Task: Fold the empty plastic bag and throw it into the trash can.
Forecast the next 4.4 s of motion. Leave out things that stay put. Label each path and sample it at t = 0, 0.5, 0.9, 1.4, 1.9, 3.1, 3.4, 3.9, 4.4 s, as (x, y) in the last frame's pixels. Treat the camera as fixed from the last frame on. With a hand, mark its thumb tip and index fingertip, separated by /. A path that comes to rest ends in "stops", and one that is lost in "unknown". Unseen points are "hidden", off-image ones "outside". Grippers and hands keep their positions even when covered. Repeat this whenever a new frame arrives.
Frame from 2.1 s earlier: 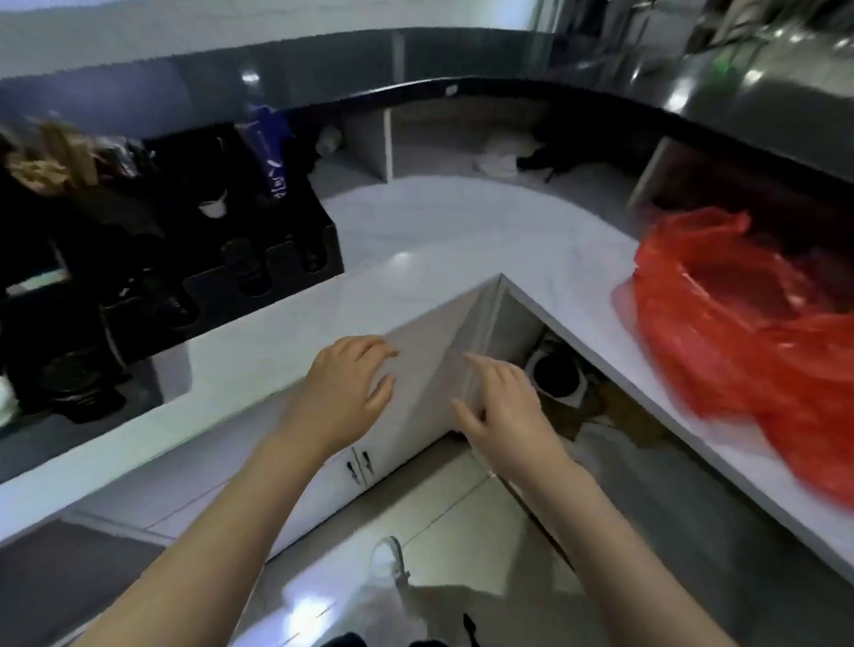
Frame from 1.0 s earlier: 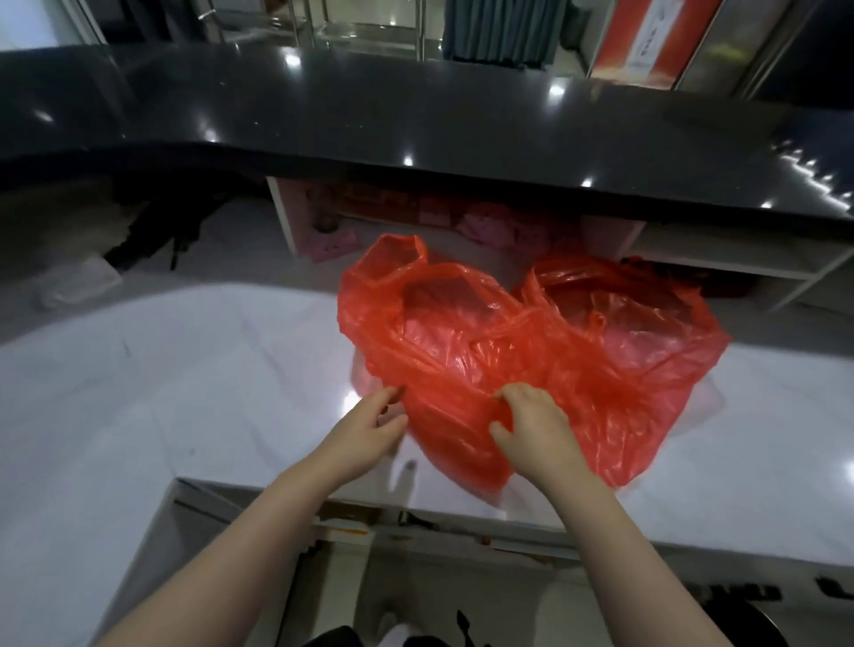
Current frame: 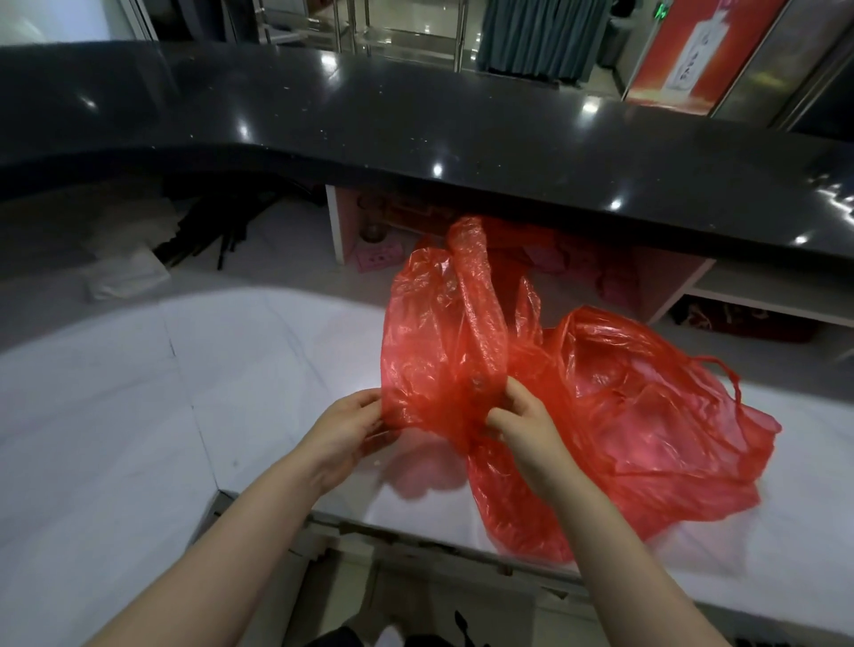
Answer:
red plastic bag: (450, 340) (451, 349) (459, 352) (434, 342) (406, 331) (403, 333) (410, 336) (414, 329) (422, 338)
left hand: (402, 397)/(411, 397) (418, 427)/(431, 422) (358, 399)/(372, 394) (275, 376)/(288, 385) (233, 372)/(250, 380) (226, 375)/(243, 387) (238, 379)/(244, 389) (255, 387)/(257, 396) (287, 405)/(282, 399)
right hand: (487, 420)/(468, 384) (482, 411)/(486, 409) (536, 385)/(535, 370) (548, 374)/(555, 378) (566, 352)/(597, 348) (612, 339)/(608, 333) (623, 346)/(626, 348) (664, 370)/(659, 354) (559, 392)/(552, 376)

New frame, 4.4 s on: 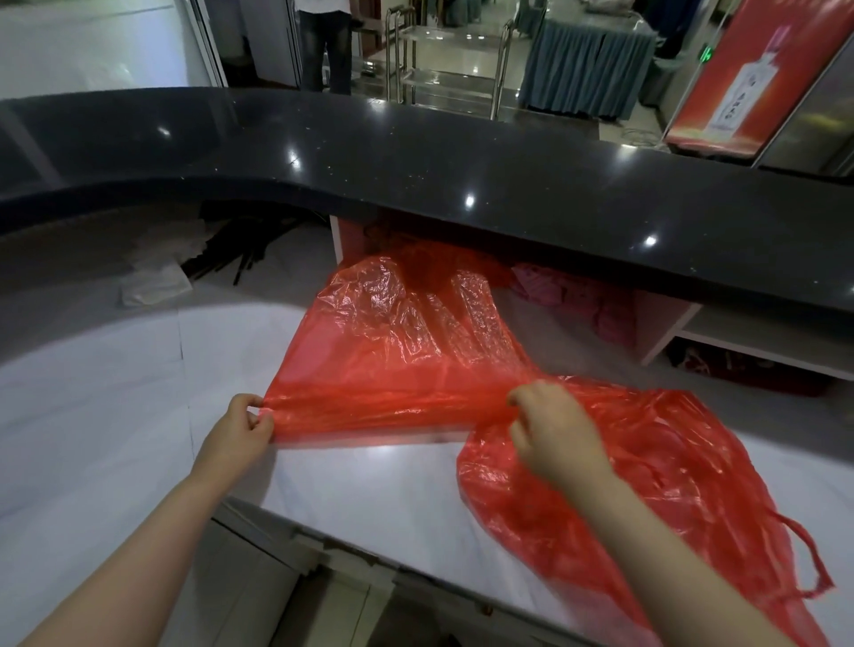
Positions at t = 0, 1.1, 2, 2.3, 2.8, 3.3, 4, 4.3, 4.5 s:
red plastic bag: (398, 360) (418, 375) (417, 407) (418, 405) (420, 409) (407, 417) (410, 425) stops
left hand: (269, 412)/(266, 406) (281, 433)/(279, 417) (313, 344)/(325, 352) (353, 321)/(362, 340) (378, 328)/(378, 336) (353, 327)/(349, 335) (277, 315)/(286, 330) (272, 327)/(281, 341) (285, 315)/(291, 329)
right hand: (524, 423)/(519, 407) (536, 448)/(543, 433) (529, 340)/(530, 316) (518, 337)/(527, 312) (502, 333)/(499, 330) (544, 345)/(538, 339) (584, 346)/(583, 332) (584, 340)/(586, 325) (581, 339)/(574, 325)

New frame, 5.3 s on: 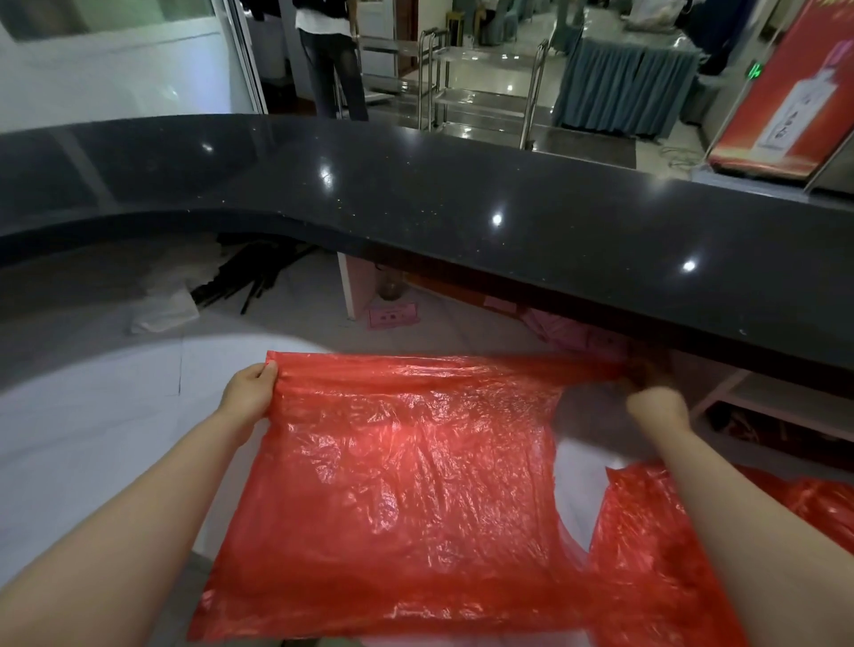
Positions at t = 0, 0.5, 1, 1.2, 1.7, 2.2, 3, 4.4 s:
red plastic bag: (407, 491) (410, 484) (414, 485) (408, 485) (371, 503) (374, 491) (380, 488) (408, 470)
left hand: (271, 362)/(283, 385) (285, 363)/(301, 373) (281, 402)/(271, 381) (258, 430)/(258, 416) (221, 514)/(208, 562) (211, 564)/(209, 588) (196, 531)/(201, 550) (305, 571)/(321, 517)
right hand: (624, 387)/(631, 375) (621, 396)/(628, 381) (533, 381)/(538, 368) (441, 369)/(435, 351) (310, 357)/(314, 334) (308, 346)/(316, 351) (339, 369)/(339, 348) (469, 611)/(480, 547)

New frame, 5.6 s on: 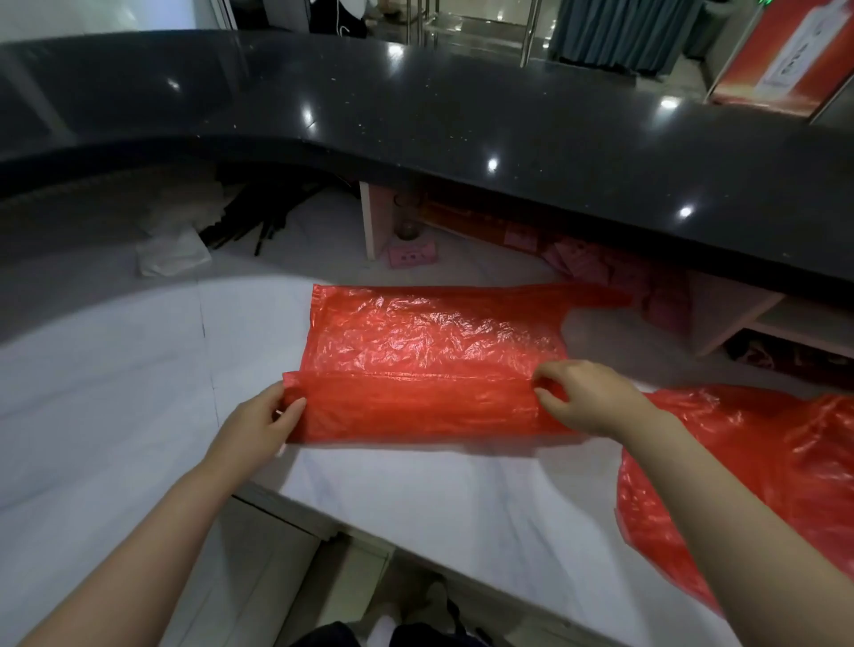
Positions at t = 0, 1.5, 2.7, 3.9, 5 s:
red plastic bag: (434, 367) (443, 357) (442, 358) (439, 380) (461, 417)
left hand: (302, 398)/(305, 398) (362, 385)/(359, 362) (380, 408)/(355, 371) (364, 314)/(374, 293) (420, 448)/(395, 373)
right hand: (538, 389)/(533, 383) (506, 384)/(514, 365) (555, 387)/(558, 364) (483, 313)/(474, 282) (516, 388)/(509, 368)

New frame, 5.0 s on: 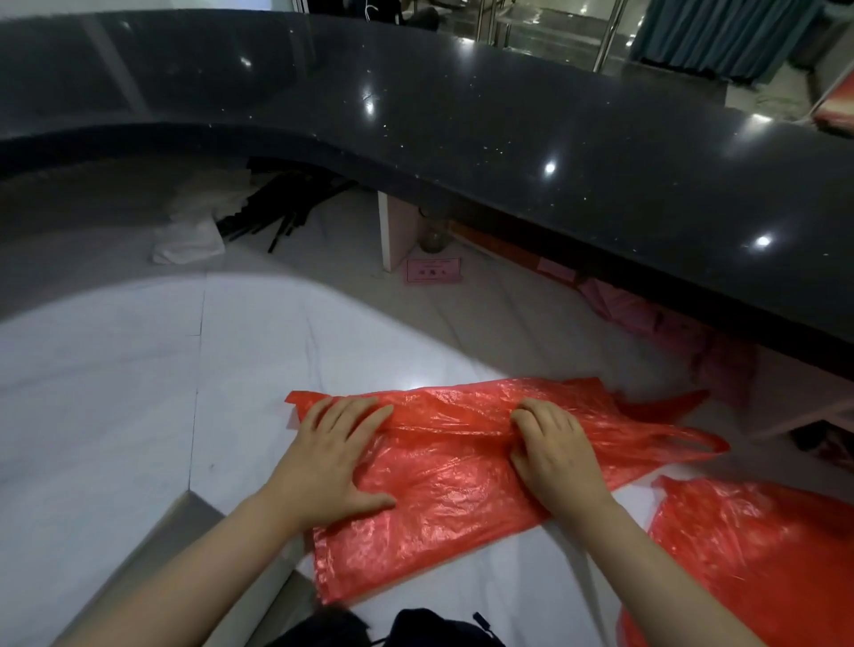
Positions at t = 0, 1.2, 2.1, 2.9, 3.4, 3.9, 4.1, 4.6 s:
red plastic bag: (454, 467) (463, 445) (452, 428) (474, 423) (472, 430) (481, 440) (476, 448) (467, 449)
left hand: (397, 501)/(386, 408) (332, 429)/(347, 386) (274, 395)/(297, 374) (341, 433)/(350, 400) (351, 433)/(355, 431) (415, 451)/(401, 399) (401, 461)/(390, 410) (389, 448)/(387, 413)
right hand: (521, 447)/(517, 420) (558, 408)/(529, 362) (583, 399)/(583, 387) (612, 379)/(611, 340) (496, 426)/(491, 406) (465, 424)/(457, 385) (431, 438)/(429, 395) (546, 427)/(549, 394)

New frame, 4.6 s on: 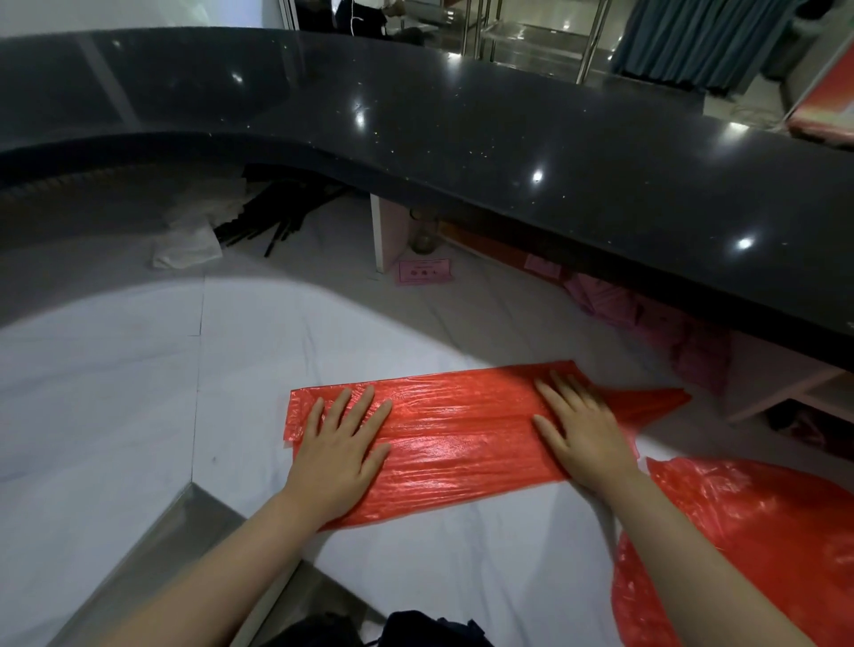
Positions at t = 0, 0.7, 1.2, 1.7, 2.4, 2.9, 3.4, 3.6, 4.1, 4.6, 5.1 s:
red plastic bag: (460, 438) (455, 444) (445, 444) (442, 423) (436, 413) (448, 412) (468, 402) (478, 400) (466, 406) (470, 404) (435, 391)
left hand: (385, 437)/(383, 406) (381, 470)/(383, 438) (350, 520)/(379, 447) (338, 407)/(339, 415) (307, 383)/(319, 366) (361, 414)/(366, 376) (366, 420)/(362, 373) (370, 421)/(362, 374) (370, 421)/(362, 375) (345, 417)/(353, 395) (324, 462)/(338, 441)
right hand: (536, 414)/(538, 384) (510, 478)/(501, 442) (512, 474)/(506, 457) (505, 397)/(498, 395) (498, 400)/(511, 393) (492, 388)/(496, 373) (369, 422)/(371, 383) (397, 419)/(406, 376) (547, 395)/(561, 359) (580, 393)/(590, 360) (502, 454)/(499, 422)

